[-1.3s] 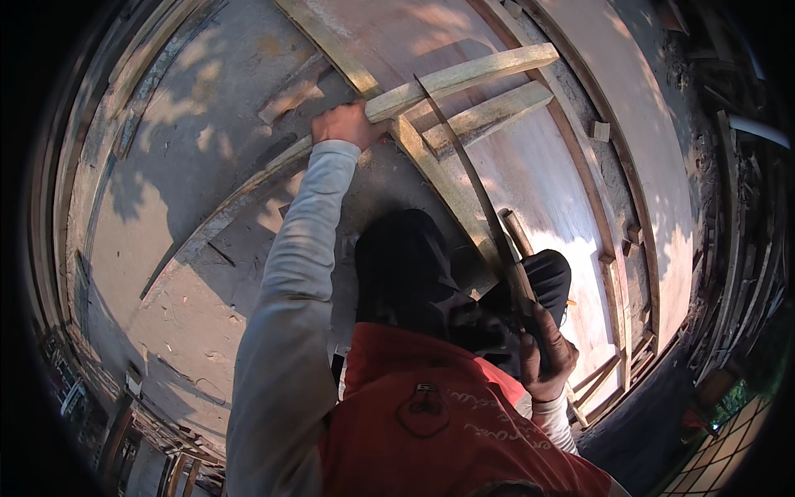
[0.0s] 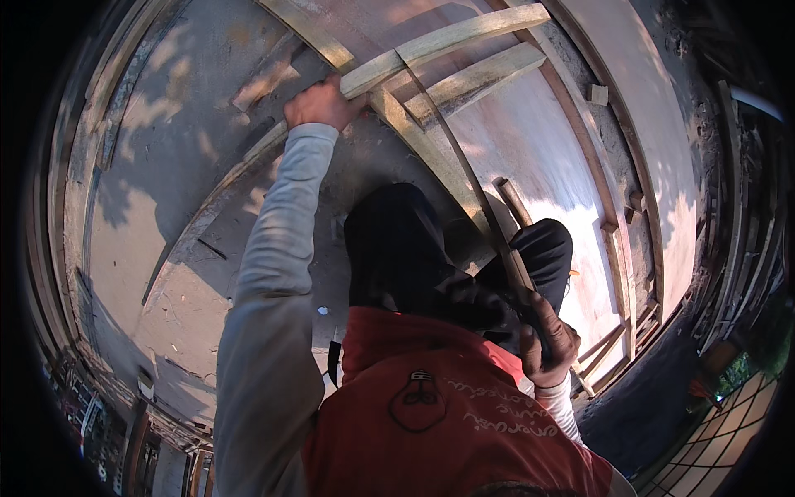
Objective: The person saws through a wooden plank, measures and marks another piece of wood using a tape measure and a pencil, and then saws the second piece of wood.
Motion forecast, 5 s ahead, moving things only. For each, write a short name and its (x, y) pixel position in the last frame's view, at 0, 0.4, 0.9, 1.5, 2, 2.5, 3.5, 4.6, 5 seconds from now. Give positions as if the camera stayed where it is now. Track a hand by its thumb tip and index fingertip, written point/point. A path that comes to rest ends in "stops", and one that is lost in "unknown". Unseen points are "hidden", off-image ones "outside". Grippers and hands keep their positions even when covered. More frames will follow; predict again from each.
hand saw: (484, 209) (462, 159) (479, 177) (445, 100) (417, 66) (429, 62) (437, 98) (439, 120) (409, 92)
long wooden plank: (281, 132) (290, 115) (286, 113) (276, 103) (296, 104) (289, 105) (273, 119) (237, 150) (246, 144)
left hand: (371, 103)/(336, 84) (368, 95)/(338, 82) (372, 92)/(345, 76) (371, 84)/(339, 70) (372, 91)/(342, 79) (377, 79)/(344, 66) (368, 85)/(342, 70) (348, 105)/(324, 69) (352, 111)/(333, 79)
right hand: (525, 302)/(528, 267) (498, 230)/(498, 193) (527, 277)/(524, 236) (486, 181)/(488, 144) (456, 139)/(455, 105) (467, 130)/(468, 98) (487, 181)/(487, 145) (501, 228)/(503, 183) (463, 183)/(463, 145)

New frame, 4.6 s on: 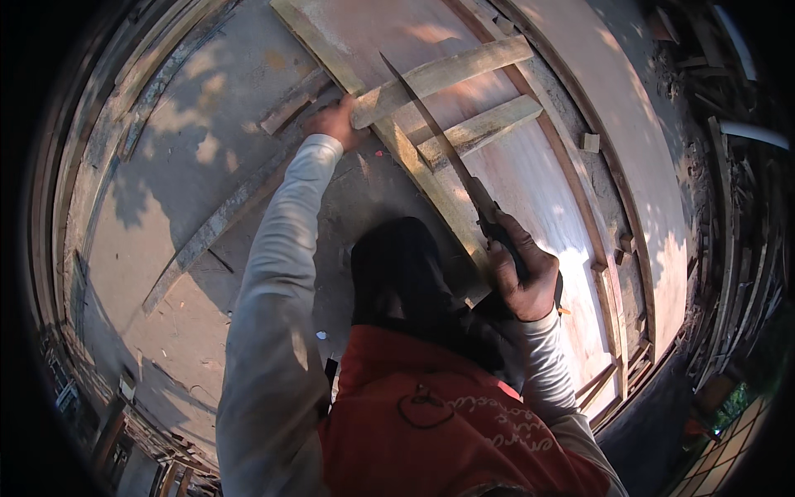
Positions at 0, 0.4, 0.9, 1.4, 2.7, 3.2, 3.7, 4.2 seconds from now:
hand saw: (460, 168) (435, 141) (429, 144) (443, 153) (468, 175) (479, 189) (597, 248) (527, 193)
long wooden plank: (280, 168) (287, 164) (296, 160) (302, 161) (317, 177) (310, 177) (254, 181) (195, 184)
left hand: (372, 141)/(353, 104) (375, 147)/(360, 115) (373, 145)/(359, 116) (373, 149)/(357, 119) (380, 146)/(365, 116) (379, 144)/(362, 114) (337, 121)/(315, 85) (347, 163)/(353, 146)
right hand: (503, 259)/(506, 223) (473, 221)/(476, 190) (459, 204)/(461, 175) (476, 233)/(476, 201) (492, 236)/(495, 210) (509, 252)/(512, 227) (577, 318)/(596, 297) (493, 337)/(501, 316)

